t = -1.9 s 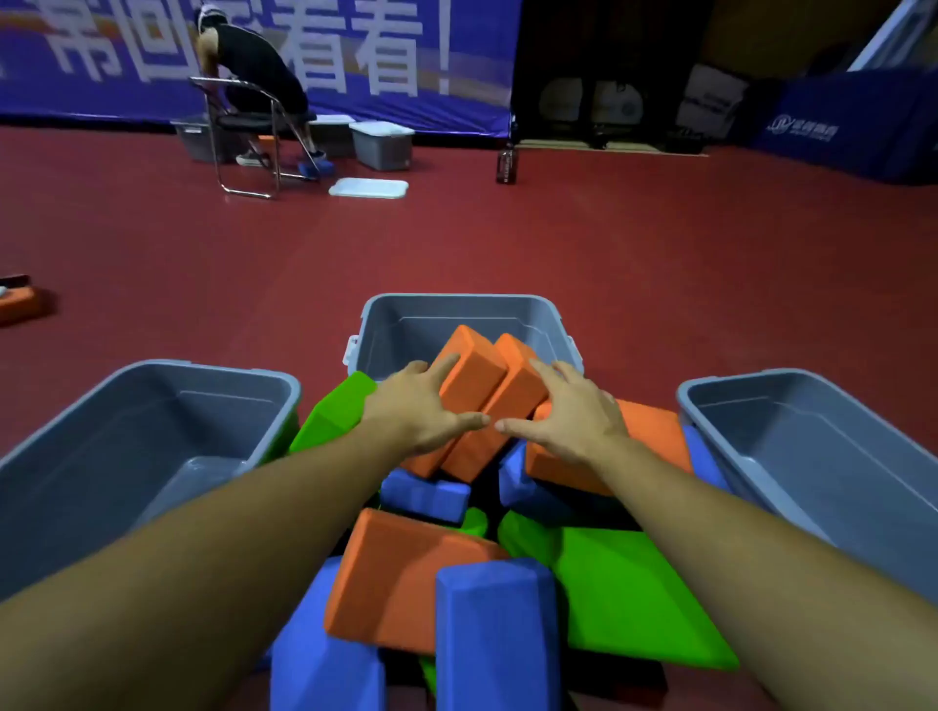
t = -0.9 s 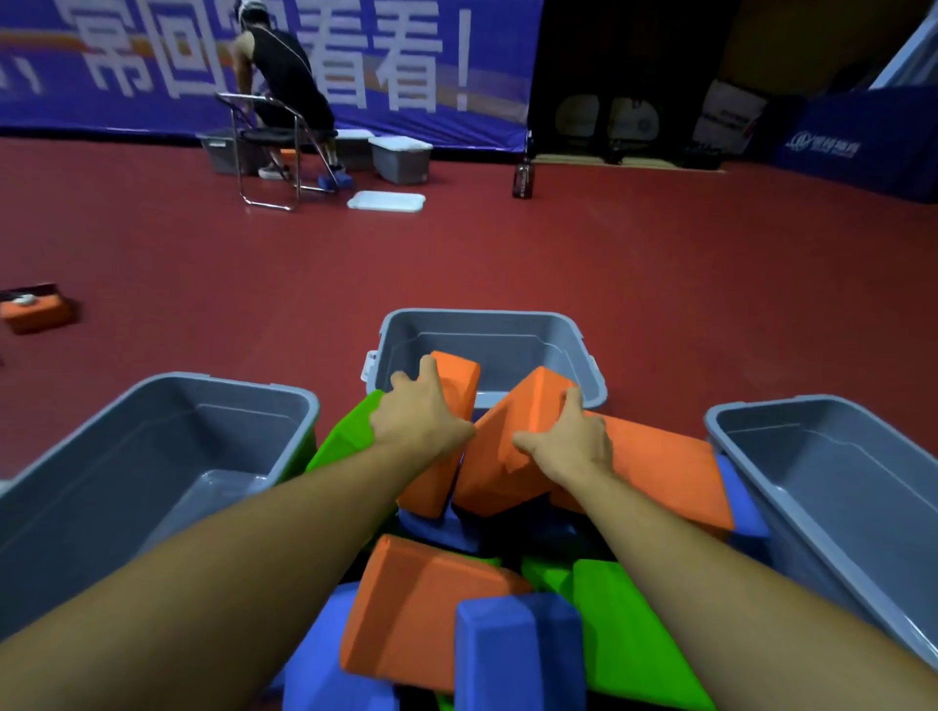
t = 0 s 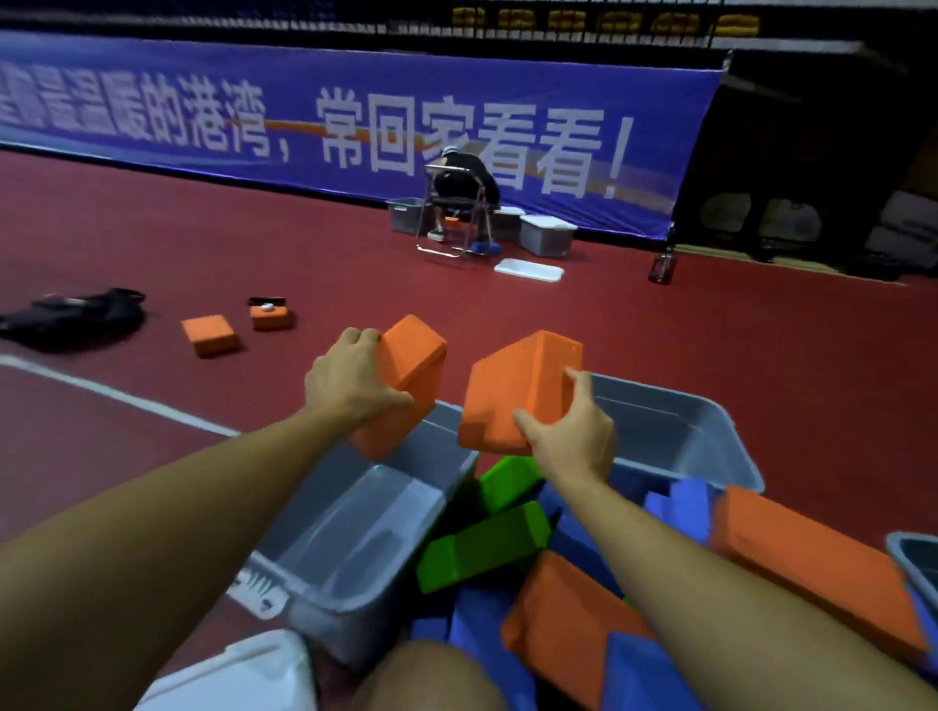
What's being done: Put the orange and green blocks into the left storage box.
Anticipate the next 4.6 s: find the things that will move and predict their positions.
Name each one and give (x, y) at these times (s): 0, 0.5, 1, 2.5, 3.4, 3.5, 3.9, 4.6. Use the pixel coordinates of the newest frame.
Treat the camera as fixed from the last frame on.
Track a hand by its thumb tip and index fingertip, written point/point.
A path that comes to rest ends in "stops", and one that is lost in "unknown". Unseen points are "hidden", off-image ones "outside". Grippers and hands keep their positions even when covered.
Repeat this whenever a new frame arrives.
orange foam block: (402, 381) (288, 484) (264, 583) (249, 630) (249, 641) (249, 641) (250, 642) (255, 662)
orange foam block: (519, 390) (364, 488) (364, 571) (337, 604) (338, 616) (338, 617) (338, 620) (351, 616)
left hand: (417, 400)/(381, 342) (288, 497)/(280, 445) (271, 554)/(263, 521) (220, 665)/(246, 584) (225, 665)/(249, 587) (224, 666)/(248, 588) (223, 665)/(248, 588) (344, 574)/(342, 528)
right hand: (514, 407)/(564, 370) (356, 500)/(391, 455) (353, 559)/(359, 504) (361, 603)/(327, 552) (358, 610)/(324, 557) (359, 610)/(324, 558) (358, 612)/(323, 560) (447, 561)/(444, 503)

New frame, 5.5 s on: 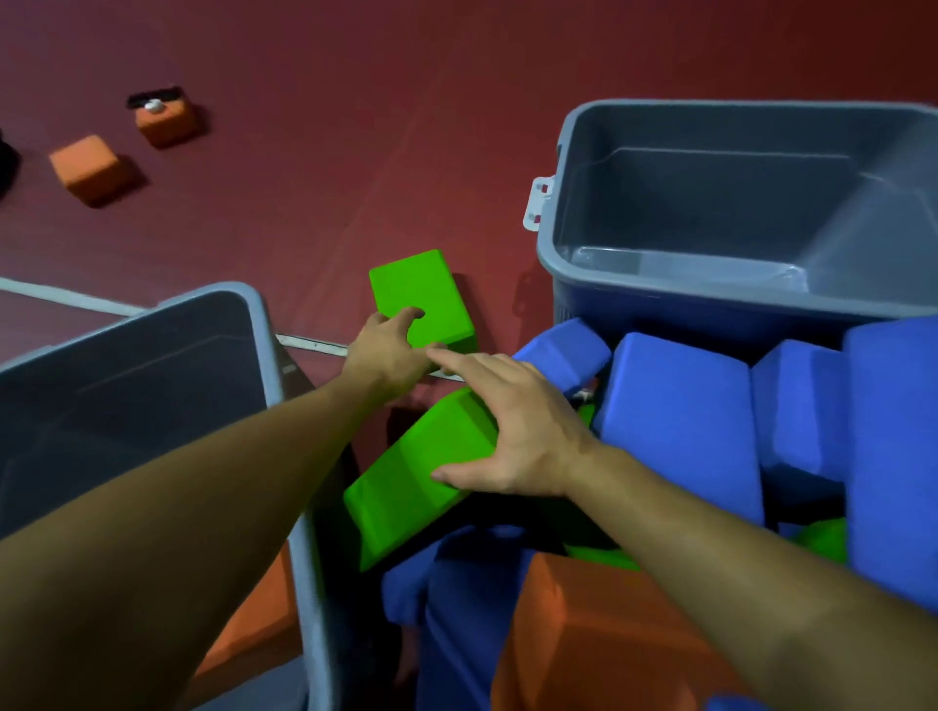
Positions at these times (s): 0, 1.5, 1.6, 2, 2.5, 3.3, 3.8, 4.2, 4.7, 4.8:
green foam block: (422, 301) hidden (425, 310) (421, 294) (328, 113) (102, 486) (167, 498) (190, 499) (199, 526) (190, 531)
green foam block: (422, 476) (422, 476) (422, 476) (417, 450) (291, 595) (68, 539) (218, 491) (214, 503) (211, 540) (207, 541)
right hand: (431, 472)/(428, 350) (410, 430)/(427, 308) (409, 429)/(428, 309) (407, 439)/(424, 353) (261, 633)/(348, 467) outside/(16, 456) (71, 551)/(151, 458) (174, 546)/(125, 461) (134, 604)/(145, 514) (119, 619)/(148, 515)

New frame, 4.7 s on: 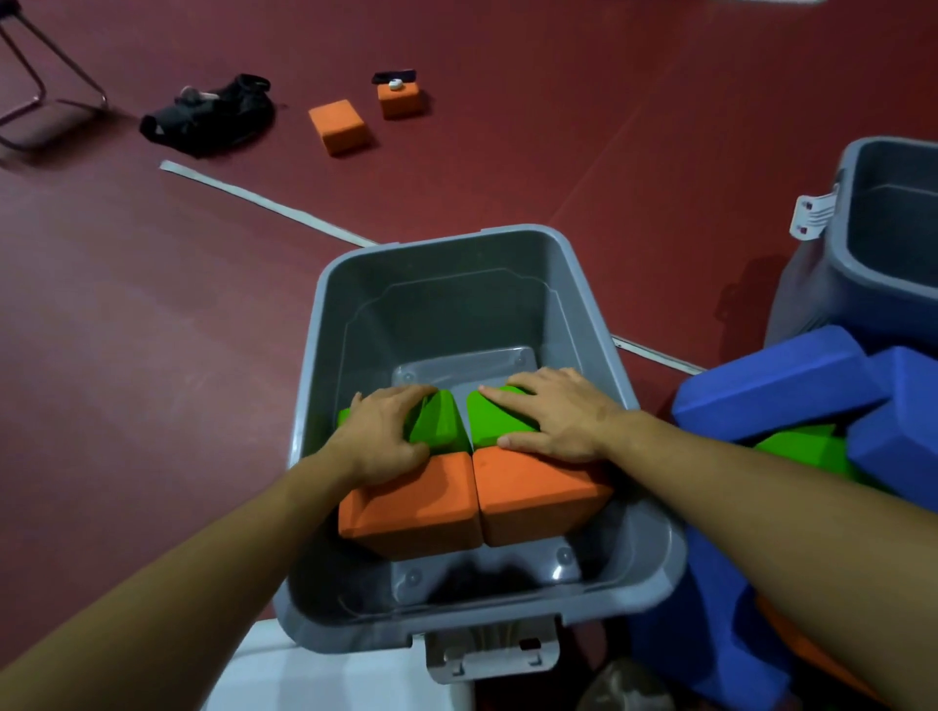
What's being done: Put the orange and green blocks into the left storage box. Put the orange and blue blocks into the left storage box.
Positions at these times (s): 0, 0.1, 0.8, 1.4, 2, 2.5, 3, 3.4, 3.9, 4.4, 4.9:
orange foam block: (806, 645) (806, 645) (806, 645) (806, 645) (806, 645) (802, 565) outside (888, 341) (444, 239) (392, 314) (380, 347)
blue foam block: outside outside outside outside outside outside outside outside (651, 284) (511, 239) (499, 327)
left hand: (427, 445)/(434, 385) (448, 441)/(442, 390) (466, 435)/(444, 391) (569, 418)/(537, 385) outside/(888, 478) outside/(908, 514) outside outside (460, 263)/(407, 119) (403, 321)/(386, 239) (417, 366)/(422, 288)
right hand: (499, 438)/(482, 382) (495, 444)/(481, 384) (492, 438)/(486, 383) (632, 435)/(637, 360) outside outside outside outside (707, 331)/(751, 220) (493, 260)/(522, 186) (486, 351)/(501, 306)

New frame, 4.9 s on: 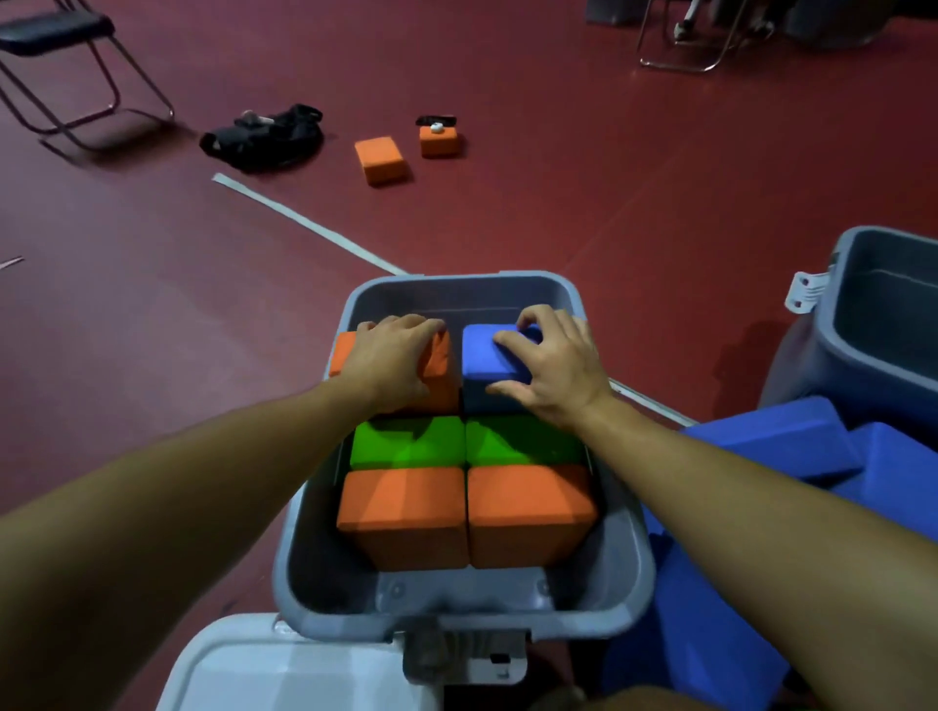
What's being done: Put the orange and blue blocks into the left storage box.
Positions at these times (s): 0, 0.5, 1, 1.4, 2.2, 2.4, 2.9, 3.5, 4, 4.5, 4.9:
orange foam block: (396, 369) (406, 388) (409, 392) (411, 396) stops
blue foam block: (506, 364) (507, 386) (508, 395) stops
blue foam block: (777, 443) (777, 443) (777, 443) (777, 443) (777, 443) (777, 443) (745, 451) (749, 445) (747, 445) (807, 347) (571, 250)
blue foam block: (891, 476) (891, 476) (891, 476) (891, 476) (891, 476) (891, 476) (891, 476) (891, 476) (907, 507) (889, 418) (681, 309)
left hand: (427, 391)/(440, 321) (436, 412)/(448, 353) (445, 410)/(454, 358) (466, 404)/(449, 367) (464, 410)/(444, 373) (469, 406)/(447, 374) (675, 414)/(659, 372) (740, 477)/(738, 415) (742, 462)/(720, 405) (768, 394)/(752, 302) (542, 306)/(524, 211)
right hand: (491, 385)/(509, 346) (487, 410)/(498, 375) (493, 408)/(498, 389) (486, 411)/(499, 390) (483, 419)/(497, 396) (484, 415)/(496, 381) (761, 431)/(807, 410) (783, 490)/(792, 410) (866, 565)/(893, 494) (877, 490)/outside (699, 380)/(739, 290)

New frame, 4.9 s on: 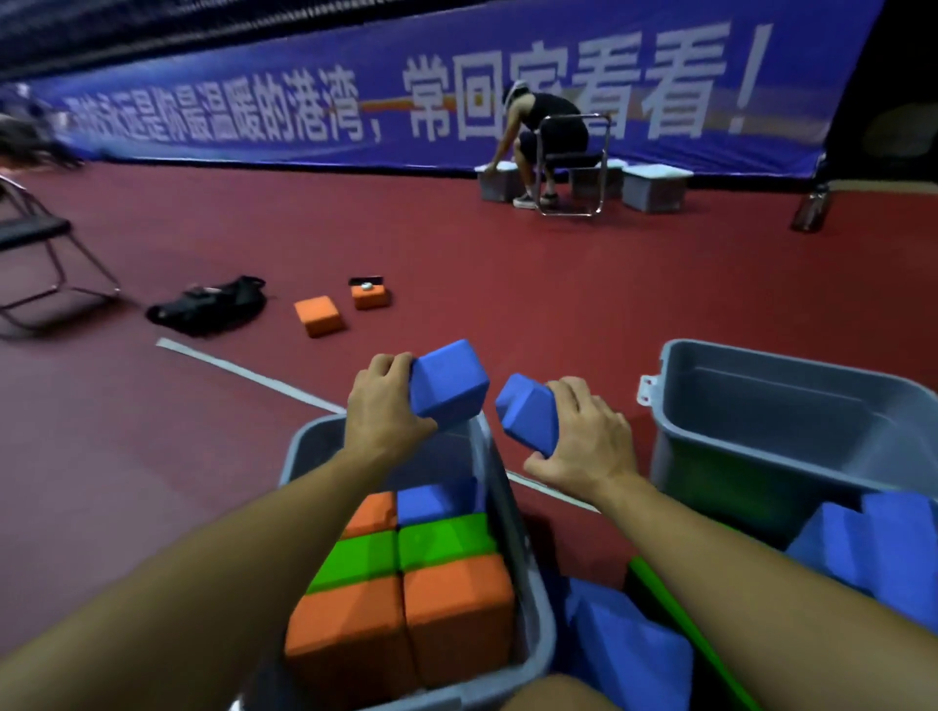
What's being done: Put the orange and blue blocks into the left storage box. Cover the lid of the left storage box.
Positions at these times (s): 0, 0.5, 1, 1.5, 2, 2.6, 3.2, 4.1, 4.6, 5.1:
blue foam block: (444, 386) (341, 422) (342, 429) (348, 438) (356, 462) (349, 475) (357, 476) stops
blue foam block: (531, 413) (428, 416) (420, 415) (421, 420) (431, 451) (431, 465) stops
left hand: (431, 423)/(412, 364) (324, 441)/(309, 392) (327, 431)/(315, 394) (329, 440)/(320, 405) (340, 470)/(341, 429) (378, 484)/(353, 451) (390, 486)/(370, 457) (345, 489)/(327, 466) (213, 686)/(191, 654) outside
right hand: (533, 458)/(551, 398) (433, 431)/(432, 375) (406, 410)/(392, 373) (424, 418)/(411, 381) (427, 463)/(414, 429) (419, 485)/(415, 470) (420, 487)/(415, 467) (375, 495)/(376, 450) outside/(186, 630) outside

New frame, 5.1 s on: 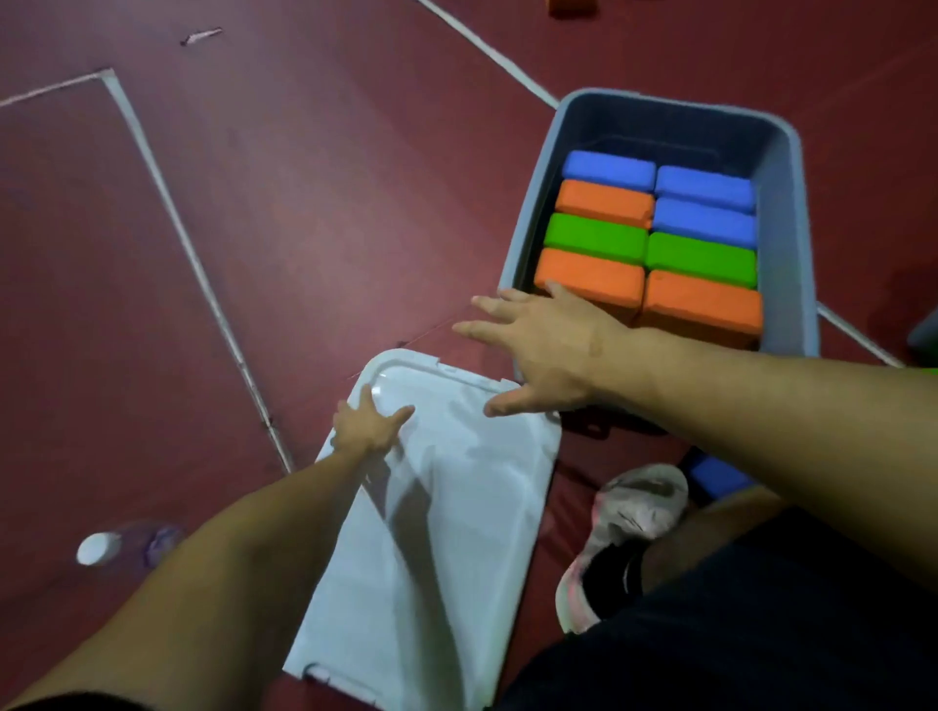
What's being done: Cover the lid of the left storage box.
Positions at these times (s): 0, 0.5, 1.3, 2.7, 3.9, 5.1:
white plastic box lid: (428, 535) (420, 519) (378, 556) outside (855, 181) (809, 203)
left hand: (412, 406)/(366, 386) (376, 449)/(324, 452) (313, 395)/(292, 405) outside (603, 289)/(575, 251) (648, 337)/(632, 309)
right hand: (480, 408)/(452, 316) (471, 414)/(436, 324) (468, 381)/(441, 258) (625, 295)/(662, 156) (690, 324)/(718, 266) (696, 389)/(704, 306)

